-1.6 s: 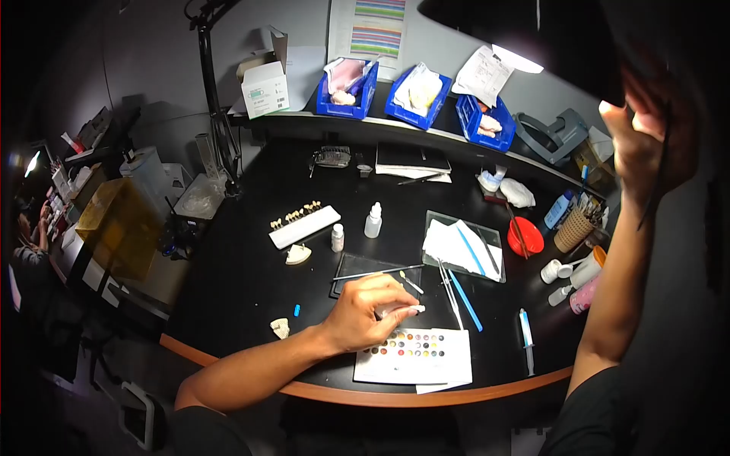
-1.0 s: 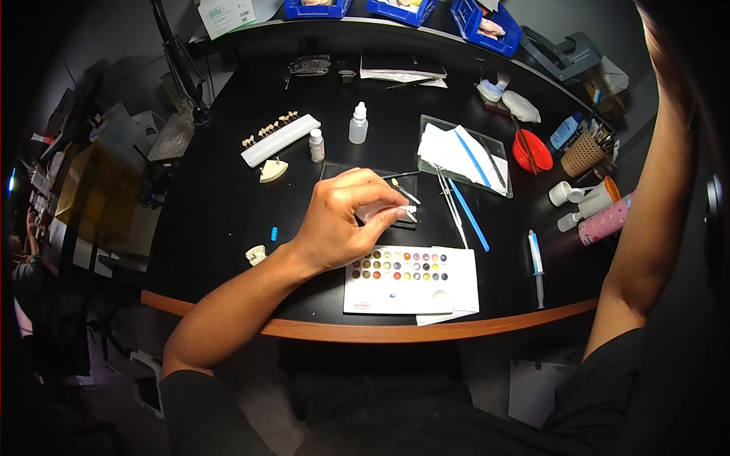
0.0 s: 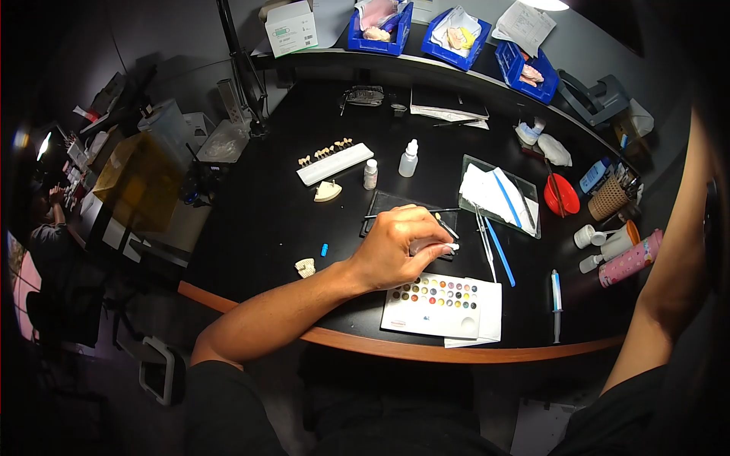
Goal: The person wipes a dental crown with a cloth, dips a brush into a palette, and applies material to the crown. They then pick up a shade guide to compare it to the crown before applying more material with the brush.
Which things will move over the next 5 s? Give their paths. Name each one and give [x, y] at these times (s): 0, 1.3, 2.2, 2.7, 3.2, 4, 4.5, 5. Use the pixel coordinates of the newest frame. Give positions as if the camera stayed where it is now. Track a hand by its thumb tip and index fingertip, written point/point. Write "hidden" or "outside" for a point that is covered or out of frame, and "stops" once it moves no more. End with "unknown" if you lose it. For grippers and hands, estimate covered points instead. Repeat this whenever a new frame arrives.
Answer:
thin black-handled brush: hidden hidden [522, 249] [515, 256] [506, 281] stops
small white dental crown: [455, 246] [450, 243] [450, 245] [451, 253] [453, 264] stops
white cloth: [423, 245] [417, 239] [417, 242] [420, 248] [443, 260] stops
left hand: [446, 250]/[449, 243] [439, 244]/[441, 237] [442, 246]/[442, 242] [440, 251]/[445, 249] [443, 263]/[449, 257] stops

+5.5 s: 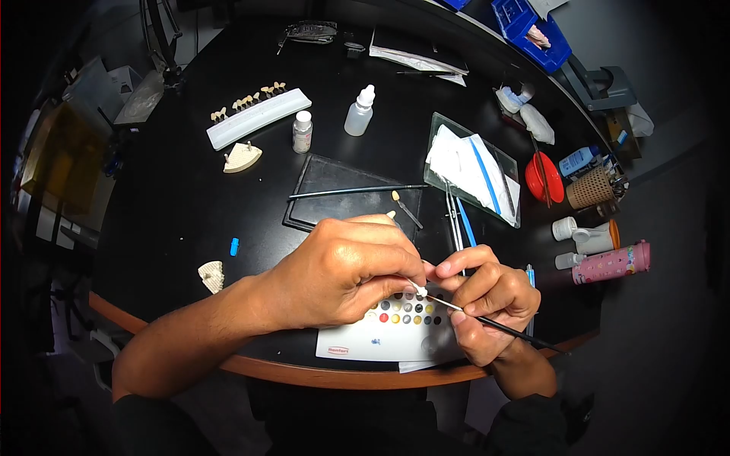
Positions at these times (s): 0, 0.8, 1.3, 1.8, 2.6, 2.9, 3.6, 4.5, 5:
white cloth: hidden hidden hidden hidden hidden [412, 280] [393, 274] stops

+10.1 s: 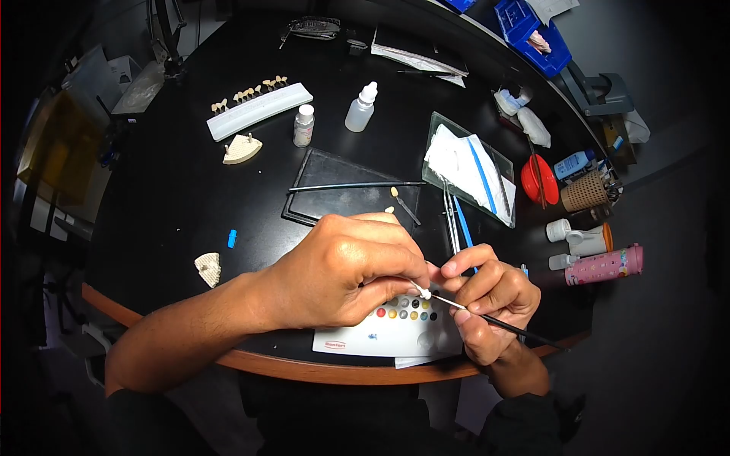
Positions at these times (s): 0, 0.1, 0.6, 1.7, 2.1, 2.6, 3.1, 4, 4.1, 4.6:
thin black-handled brush: [500, 324] [500, 323] [511, 303] [503, 307] [501, 318] [500, 319] [500, 320] [512, 311] [510, 310] [506, 315]
small white dental crown: [425, 294] [426, 294] [425, 276] [422, 286] [422, 291] [422, 292] [423, 291] [423, 277] [424, 281] [425, 290]
white cloth: hidden hidden [375, 261] [375, 266] [376, 271] [376, 271] [377, 272] [378, 272] [380, 274] [380, 280]
right hand: [458, 306]/[476, 310] [457, 306]/[475, 310] [470, 288]/[485, 290] [463, 295]/[476, 298] [457, 301]/[471, 305] [457, 305]/[470, 308] [456, 307]/[470, 311] [465, 304]/[476, 301] stops

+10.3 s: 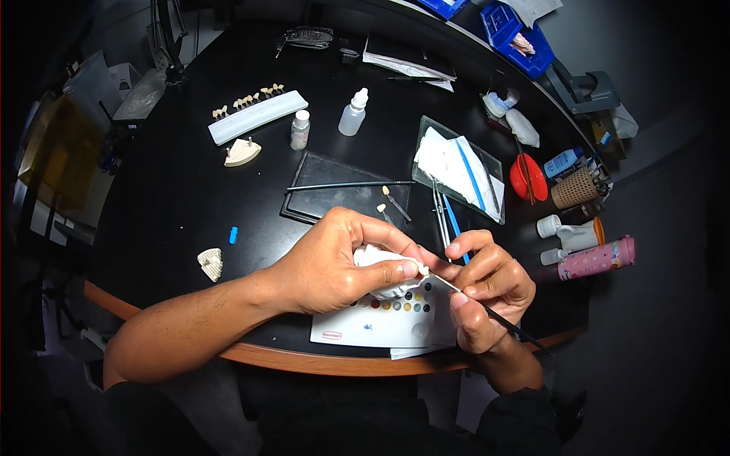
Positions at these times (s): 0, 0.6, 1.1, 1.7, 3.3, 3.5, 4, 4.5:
thin black-handled brush: [493, 313] [489, 314] [489, 314] [493, 312] [498, 320] [497, 320] [498, 319] [509, 298]
small white dental crown: [424, 270] [423, 275] [423, 276] [423, 277] hidden [424, 294] [424, 293] [412, 223]
white cloth: [375, 259] [372, 261] [372, 261] [371, 261] hidden [373, 277] [373, 277] [347, 247]
right hand: [451, 294]/[471, 296] [448, 298]/[468, 299] [449, 295]/[468, 296] [457, 295]/[474, 298] [458, 308]/[473, 310] [458, 307]/[472, 309] [459, 305]/[473, 308] [472, 270]/[482, 273]

